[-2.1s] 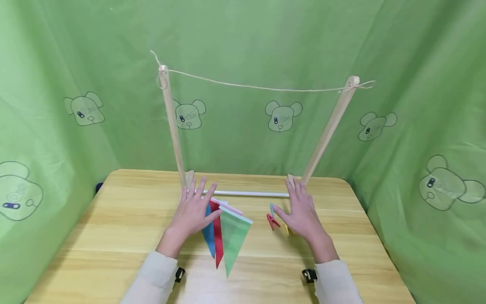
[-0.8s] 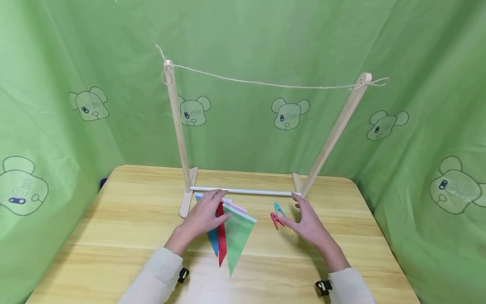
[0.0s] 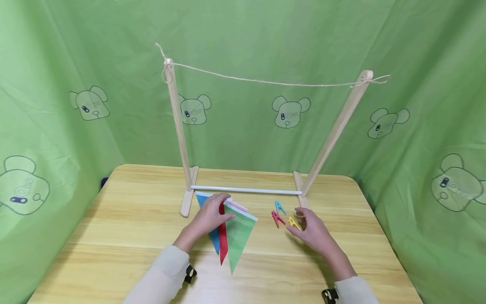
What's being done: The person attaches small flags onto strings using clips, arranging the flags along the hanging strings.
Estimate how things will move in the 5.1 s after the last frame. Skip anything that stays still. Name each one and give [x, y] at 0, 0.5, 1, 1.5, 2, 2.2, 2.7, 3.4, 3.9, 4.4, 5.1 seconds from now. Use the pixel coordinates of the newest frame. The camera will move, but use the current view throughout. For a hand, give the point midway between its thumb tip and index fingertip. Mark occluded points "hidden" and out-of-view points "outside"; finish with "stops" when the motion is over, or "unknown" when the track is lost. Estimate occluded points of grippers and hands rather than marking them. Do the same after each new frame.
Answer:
left hand: [245, 205] [245, 207] [245, 207] [242, 207] [241, 206] [241, 207] [240, 212] stops
right hand: [303, 216] [303, 221] [302, 226] [303, 228] stops

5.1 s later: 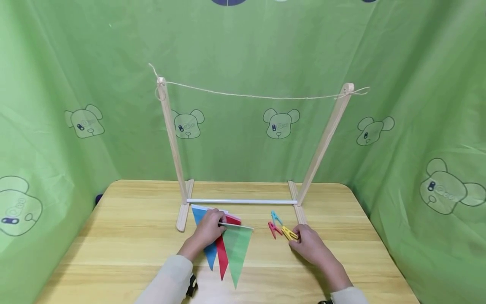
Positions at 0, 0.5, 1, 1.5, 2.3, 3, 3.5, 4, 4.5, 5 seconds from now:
green triangular flag: [236, 246] [238, 245] [238, 241] [235, 238] [232, 233] [235, 225] [236, 217] [238, 208] [241, 202] [244, 195]
yellow clothespin: [289, 233] [289, 229] [292, 223] [290, 218] [289, 214] [287, 205] [286, 202] [286, 195] [290, 188] [289, 180]
left hand: [237, 225] [241, 223] [244, 222] [245, 217] [246, 213] [246, 206] [246, 201] [248, 195] [249, 187] [253, 182]
right hand: [303, 238] [303, 231] [305, 224] [303, 220] [302, 215] [299, 206] [299, 204] [301, 197] [303, 190] [304, 183]

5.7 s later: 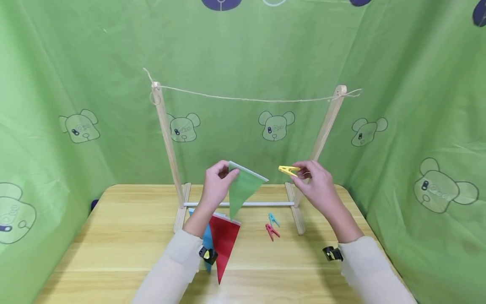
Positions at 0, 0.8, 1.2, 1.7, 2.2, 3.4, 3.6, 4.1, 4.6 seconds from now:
green triangular flag: [244, 187] [248, 177] [252, 173] [257, 166] [263, 160] [278, 148] [281, 147] [289, 142] [300, 140]
yellow clothespin: [289, 171] [293, 161] [299, 153] [303, 143] [306, 136] [322, 109] [325, 106] [329, 97] [332, 95]
left hand: [250, 170] [253, 160] [257, 155] [261, 148] [266, 142] [278, 130] [280, 128] [288, 123] [296, 120]
right hand: [304, 172] [309, 162] [314, 156] [318, 146] [321, 138] [338, 111] [341, 108] [346, 98] [349, 96]

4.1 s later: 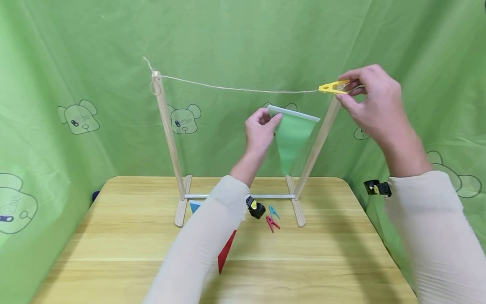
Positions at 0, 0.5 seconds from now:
green triangular flag: [292, 134] [303, 132]

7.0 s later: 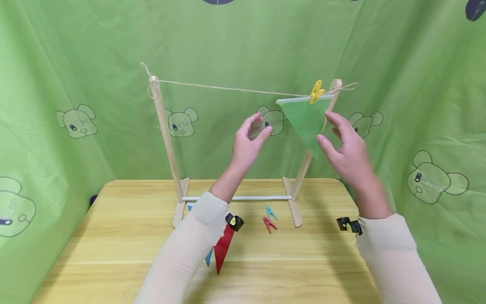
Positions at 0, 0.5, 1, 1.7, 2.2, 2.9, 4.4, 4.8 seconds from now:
left hand: [278, 120] [273, 134] [267, 153] [251, 178] [240, 190] [233, 201] [227, 207] [227, 208]
right hand: [332, 124] [323, 139] [310, 152] [299, 172] [289, 185] [285, 200] [281, 225] [281, 227]

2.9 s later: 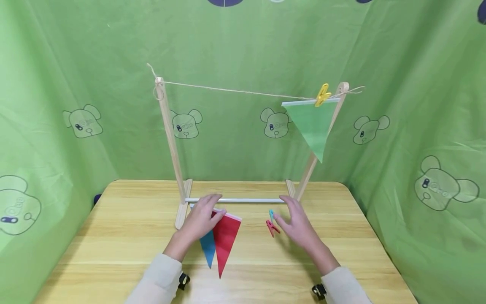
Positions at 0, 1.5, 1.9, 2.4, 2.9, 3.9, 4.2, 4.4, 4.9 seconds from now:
left hand: [236, 203] [229, 209] [230, 210] [230, 209] [229, 210] [228, 214] stops
right hand: [288, 204] [284, 228] stops

